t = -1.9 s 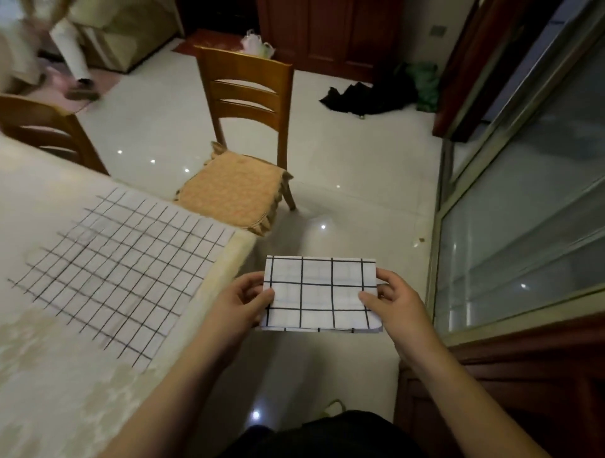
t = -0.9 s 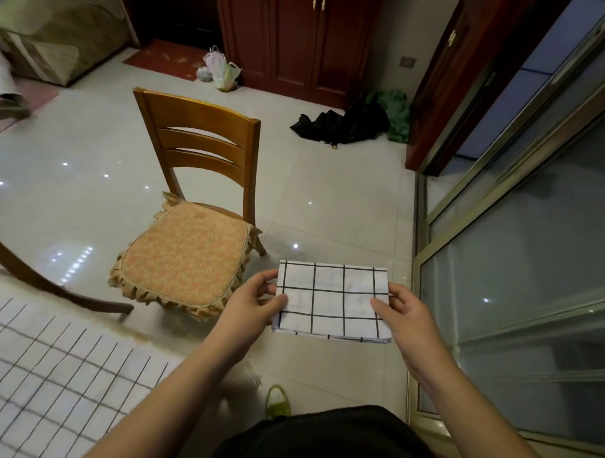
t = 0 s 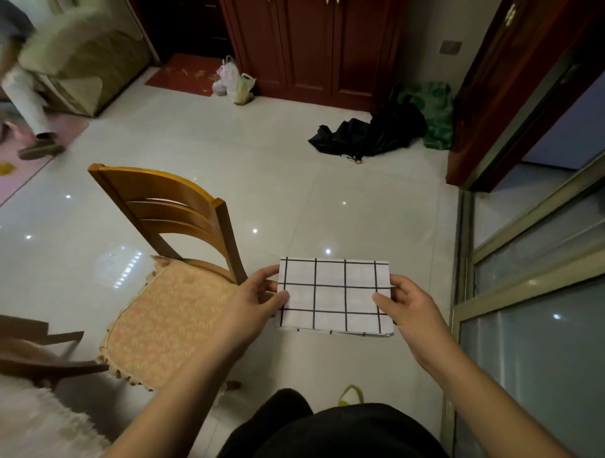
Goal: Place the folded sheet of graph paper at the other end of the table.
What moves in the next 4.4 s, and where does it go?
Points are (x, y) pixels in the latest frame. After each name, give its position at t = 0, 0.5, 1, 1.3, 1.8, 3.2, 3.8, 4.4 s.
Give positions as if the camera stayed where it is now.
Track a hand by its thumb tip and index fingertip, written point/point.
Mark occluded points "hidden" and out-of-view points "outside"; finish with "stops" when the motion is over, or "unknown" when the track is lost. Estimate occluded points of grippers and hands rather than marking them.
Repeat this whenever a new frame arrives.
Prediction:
folded white grid-patterned sheet: (336, 297) (298, 193) (291, 133) (297, 96) (243, 83) (73, 90) outside outside
left hand: (286, 289)/(281, 263) (260, 192)/(255, 174) (256, 131)/(253, 118) (266, 99)/(261, 85) (215, 89)/(207, 78) (57, 99)/(43, 104) outside outside
right hand: (374, 297)/(373, 280) (329, 192)/(328, 181) (317, 130)/(314, 122) (320, 93)/(317, 86) (262, 75)/(257, 70) (80, 78)/(69, 78) (1, 109)/outside outside

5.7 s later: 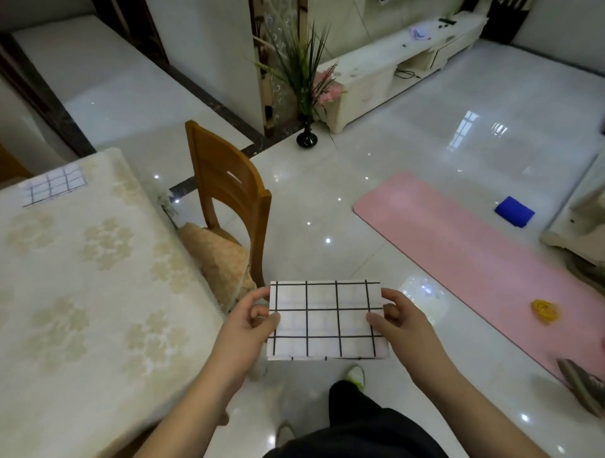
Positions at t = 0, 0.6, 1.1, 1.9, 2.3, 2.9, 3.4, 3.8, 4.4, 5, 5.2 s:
folded white grid-patterned sheet: (327, 319) (374, 186) (346, 138) (291, 82) (260, 69) (197, 63) (148, 60) (114, 69) (37, 98) (20, 146) (27, 161)
left hand: (276, 316)/(274, 290) (339, 183)/(330, 167) (317, 138)/(311, 126) (270, 85)/(260, 79) (241, 76)/(231, 71) (181, 69)/(169, 66) (136, 68)/(124, 68) (105, 78)/(91, 78) (35, 110)/(17, 112) (44, 151)/(37, 162) (53, 160)/(53, 170)
right hand: (368, 313)/(370, 292) (407, 179)/(408, 162) (371, 127)/(369, 116) (307, 71)/(301, 64) (272, 57)/(264, 48) (205, 50)/(196, 43) (152, 47)/(141, 42) (114, 58)/(101, 55) (32, 84)/(17, 87) outside outside

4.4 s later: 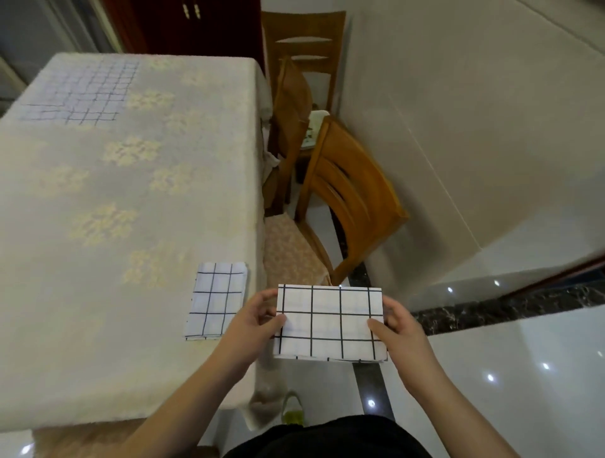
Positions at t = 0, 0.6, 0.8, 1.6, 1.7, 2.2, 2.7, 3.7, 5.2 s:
folded white grid-patterned sheet: (330, 322) (247, 281) (232, 284) (222, 298) stops
left hand: (284, 316)/(285, 291) (211, 308)/(199, 296) (207, 312)/(190, 309) (199, 331)/(200, 331) (198, 332)/(197, 332) (208, 313)/(195, 315) (212, 309)/(196, 316) (238, 320)/(180, 328) outside
right hand: (370, 322)/(370, 297) (265, 255)/(256, 240) (239, 254)/(229, 242) (219, 268)/(218, 267) (218, 268)/(219, 267) (210, 270)/(200, 264) (218, 304)/(201, 302) (218, 281)/(195, 272) outside

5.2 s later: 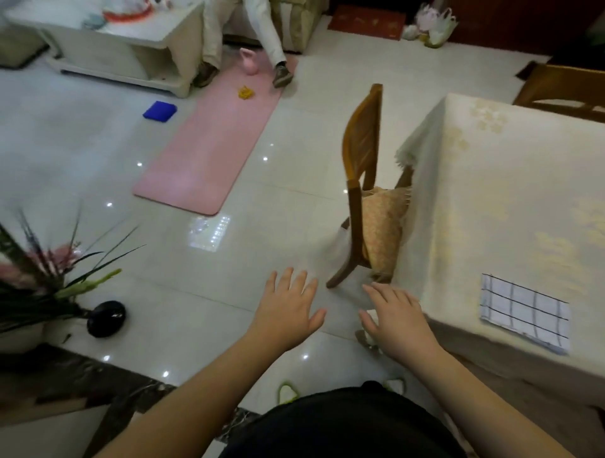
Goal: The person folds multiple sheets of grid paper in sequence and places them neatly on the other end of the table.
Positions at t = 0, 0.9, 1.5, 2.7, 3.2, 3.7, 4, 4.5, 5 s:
left hand: (324, 306)/(314, 273) (265, 216)/(259, 190) (263, 130)/(261, 117) (329, 34)/(332, 39) outside/(367, 5) outside outside outside outside
right hand: (359, 305)/(362, 277) (289, 212)/(294, 192) (278, 129)/(283, 116) (342, 65)/(352, 67) (378, 21)/(385, 30) (427, 11)/(431, 23) (476, 3)/(482, 11) outside outside

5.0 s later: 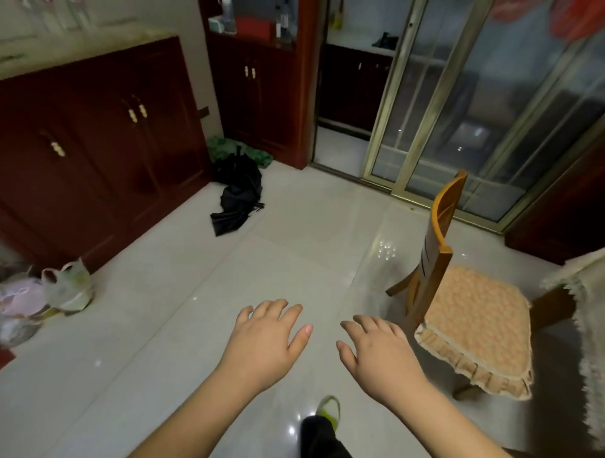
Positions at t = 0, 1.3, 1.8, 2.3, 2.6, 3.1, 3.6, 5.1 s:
left hand: (307, 325)/(304, 298) (348, 128)/(348, 126) (402, 112)/(404, 111) (449, 100)/(453, 100) (470, 85)/(473, 92) (504, 86)/(514, 88) (564, 100)/(576, 104) outside
right hand: (338, 336)/(340, 315) (362, 131)/(369, 130) (412, 115)/(419, 117) (448, 114)/(454, 120) (472, 89)/(479, 100) (503, 100)/(515, 106) (566, 113)/(576, 122) outside

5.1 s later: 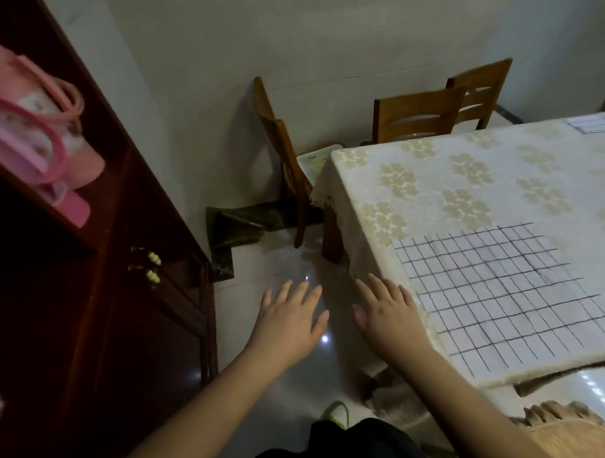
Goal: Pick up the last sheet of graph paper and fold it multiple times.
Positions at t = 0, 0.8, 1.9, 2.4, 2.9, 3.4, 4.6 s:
large white grid-patterned sheet: (501, 296) (501, 296) (501, 296) (501, 296) (501, 296) (492, 289) (516, 260)
left hand: (326, 309)/(320, 279) (384, 204)/(391, 198) (472, 266)/(489, 263) (477, 267)/(494, 264) (467, 249)/(489, 243) (470, 245)/(469, 249) (465, 209)/(473, 211)
right hand: (355, 312)/(362, 299) (407, 214)/(423, 201) (488, 280)/(513, 280) (488, 278)/(507, 283) (518, 318)/(542, 324) (534, 326)/(536, 331) (545, 313)/(549, 310)

